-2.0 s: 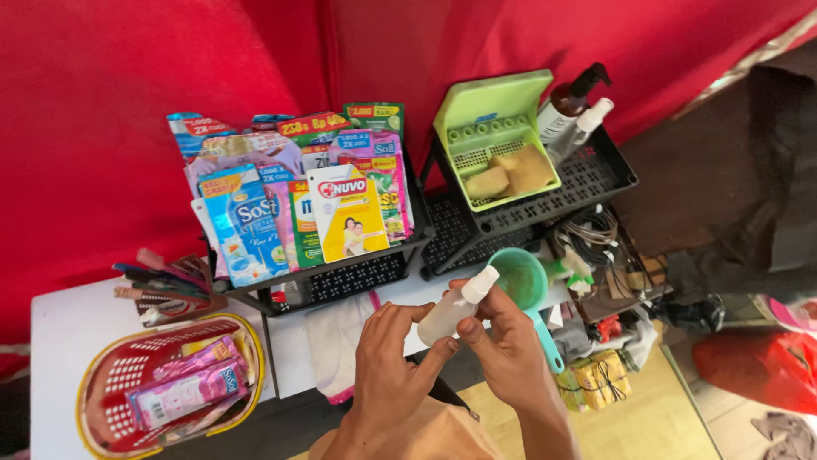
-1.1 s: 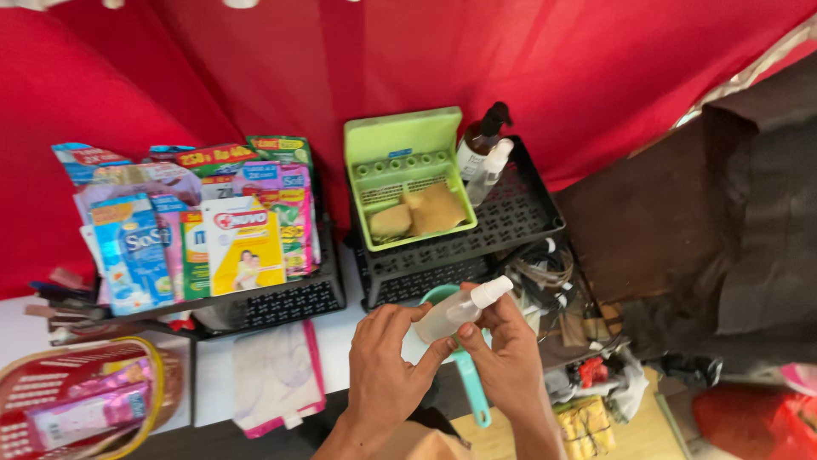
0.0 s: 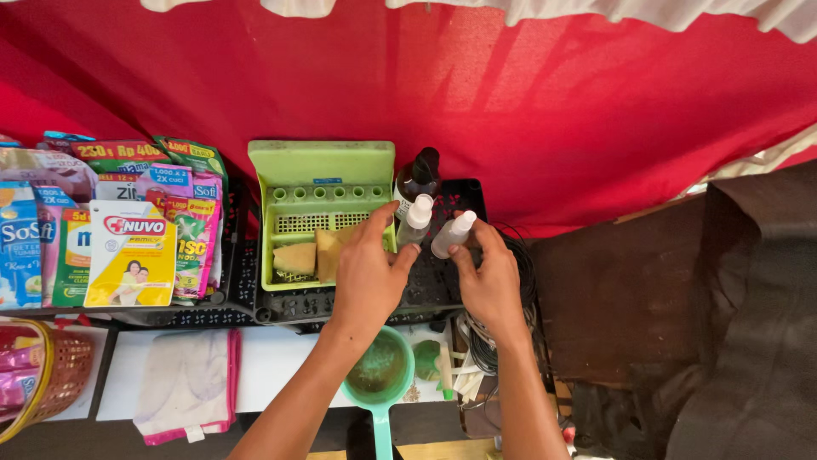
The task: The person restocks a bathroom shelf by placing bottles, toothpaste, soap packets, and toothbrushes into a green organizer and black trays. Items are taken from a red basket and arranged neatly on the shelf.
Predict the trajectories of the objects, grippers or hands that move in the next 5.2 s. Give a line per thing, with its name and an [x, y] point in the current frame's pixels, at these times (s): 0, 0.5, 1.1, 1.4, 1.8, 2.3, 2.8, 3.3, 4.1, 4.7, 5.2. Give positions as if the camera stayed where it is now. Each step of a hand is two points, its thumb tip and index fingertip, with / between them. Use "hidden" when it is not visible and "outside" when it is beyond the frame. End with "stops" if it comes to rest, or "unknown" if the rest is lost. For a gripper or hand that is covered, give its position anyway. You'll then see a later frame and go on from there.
black perforated tray rack: [373, 262] [373, 262] [373, 262] [373, 262] [373, 262] [381, 260] [377, 264] [376, 265] [380, 279] stops
left hand: [414, 248]/[393, 207] [420, 249]/[407, 210] [426, 251]/[410, 217] [403, 265]/[381, 224] [263, 307]/[234, 289] [273, 311]/[262, 293] [266, 311]/[259, 293] [264, 308]/[257, 291] [257, 325]/[219, 287] [173, 361]/[123, 305] [84, 386]/[45, 325]
right hand: [454, 247]/[463, 219] [446, 239]/[450, 209] [445, 246]/[449, 209] [474, 250]/[482, 219] [495, 286]/[503, 265] [499, 287]/[502, 266] [493, 294]/[498, 273] [489, 300]/[497, 277] [464, 305]/[499, 276] [303, 356]/[347, 318] [148, 369]/[191, 325]

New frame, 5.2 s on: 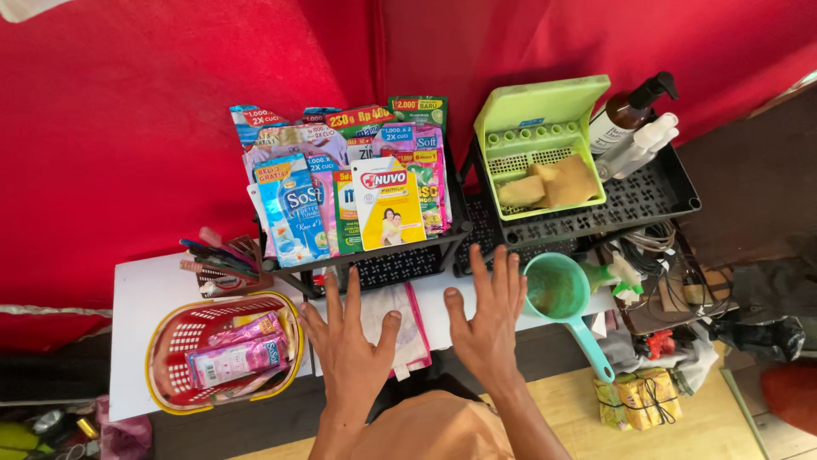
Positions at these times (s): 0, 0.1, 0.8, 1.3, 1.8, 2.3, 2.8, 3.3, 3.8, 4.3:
yellow tube with white cap: [250, 318] [250, 318] [250, 318] [250, 318] [250, 318] [250, 318] [254, 321] [279, 321] [250, 322] [248, 329]
pink sachets: [237, 355] [237, 355] [237, 355] [248, 352] [281, 345] [288, 349] [278, 351] [281, 350] [283, 350] [255, 354]
left hand: [395, 314]/[352, 271] [390, 314]/[348, 275] [325, 335]/[284, 310] [212, 362]/[198, 342] [255, 375]/[243, 328] [252, 369]/[250, 334] [247, 372]/[247, 336] [246, 371]/[247, 341] [241, 367]/[247, 337] [244, 350]/[244, 335]
right hand: [450, 291]/[476, 249] [440, 295]/[461, 253] [396, 294]/[407, 252] [291, 347]/[291, 335] [268, 342]/[278, 323] [269, 330]/[289, 330] [277, 322]/[285, 340] [276, 338]/[279, 343] [238, 338]/[257, 329] [266, 335]/[261, 329]

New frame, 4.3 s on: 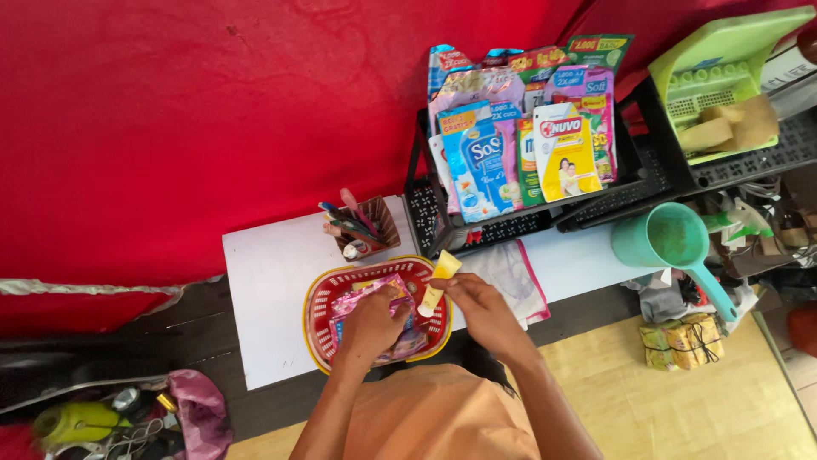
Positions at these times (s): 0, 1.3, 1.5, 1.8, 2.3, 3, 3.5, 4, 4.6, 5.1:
yellow tube with white cap: [439, 281] [736, 244] [721, 239] [723, 244] [766, 230] outside outside outside outside outside
left hand: [408, 306]/[396, 292] [714, 258]/[699, 259] [703, 255]/[689, 256] [694, 255]/[688, 260] [734, 241]/[726, 242] outside outside outside/[808, 163] stops
right hand: [450, 288]/[433, 283] [711, 257]/[698, 259] [700, 253]/[689, 259] [703, 254]/[692, 255] [744, 244]/[733, 246] outside outside outside outside outside

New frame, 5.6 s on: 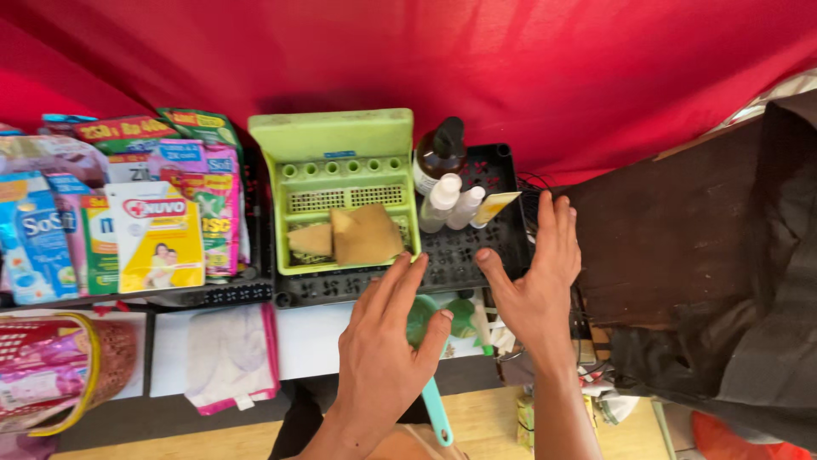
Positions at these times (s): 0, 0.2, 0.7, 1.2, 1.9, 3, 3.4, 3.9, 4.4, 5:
yellow tube with white cap: hidden hidden hidden hidden hidden outside outside [4, 341] [21, 339] [31, 341]
pink sachets: [45, 379] [45, 379] [45, 379] [45, 379] [45, 379] [51, 363] [107, 356] [107, 361] [101, 377] [82, 378]
left hand: [443, 315]/[417, 260] [398, 325]/[367, 263] [202, 365]/[153, 297] [73, 388]/[20, 321] [49, 379]/outside outside [48, 380]/[48, 330] [60, 378]/[64, 327] [52, 385]/[64, 341] [29, 401]/[52, 354]
right hand: [480, 251]/[550, 195] [447, 280]/[520, 222] [263, 342]/[333, 286] [132, 383]/[195, 323] [163, 362]/[211, 298] outside/[16, 383] [67, 357]/[107, 329] [74, 354]/[104, 333] [63, 340]/[92, 327] [64, 337]/[96, 326]

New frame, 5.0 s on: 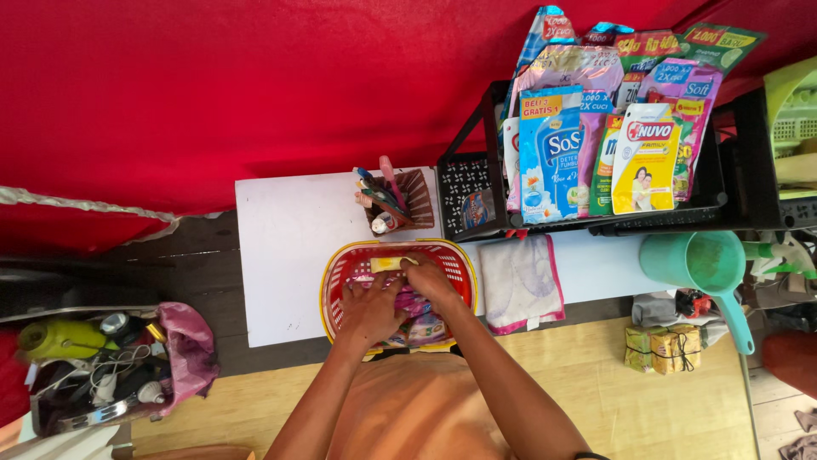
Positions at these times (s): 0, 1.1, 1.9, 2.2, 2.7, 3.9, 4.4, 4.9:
yellow tube with white cap: [389, 264] [463, 274] [678, 257] [735, 258] [762, 272] outside outside outside
left hand: [405, 316]/[399, 277] [415, 305]/[398, 263] [616, 270]/[607, 258] [676, 269]/[662, 264] [713, 279]/[698, 275] outside/[800, 231] [810, 234]/[797, 210] [802, 231]/[789, 216]
right hand: [404, 262]/[405, 255] [489, 306]/[495, 264] [702, 299]/[698, 251] [770, 297]/[758, 255] [786, 282]/[767, 264] outside outside outside

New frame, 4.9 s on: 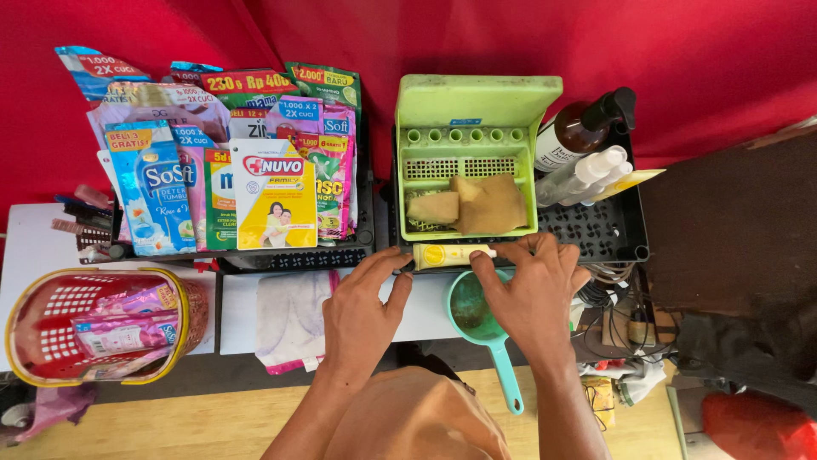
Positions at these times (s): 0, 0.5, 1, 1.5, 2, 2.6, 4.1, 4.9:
pink sachets: [128, 325] [128, 325] [128, 325] [128, 325] [128, 325] [128, 325] [142, 309] [150, 302]
left hand: [407, 275]/[405, 258] [406, 275]/[404, 257] [355, 293]/[346, 255] [256, 330]/[241, 280] [250, 334]/[235, 293] [203, 341]/[160, 301] [140, 333]/[155, 289] [117, 327]/[143, 301]
right hand: [476, 259]/[496, 249] [482, 252]/[495, 246] [458, 276]/[488, 249] [337, 330]/[371, 283] [309, 347]/[333, 296] [265, 345]/[287, 288] [124, 340]/[127, 333] [166, 339]/[169, 304]

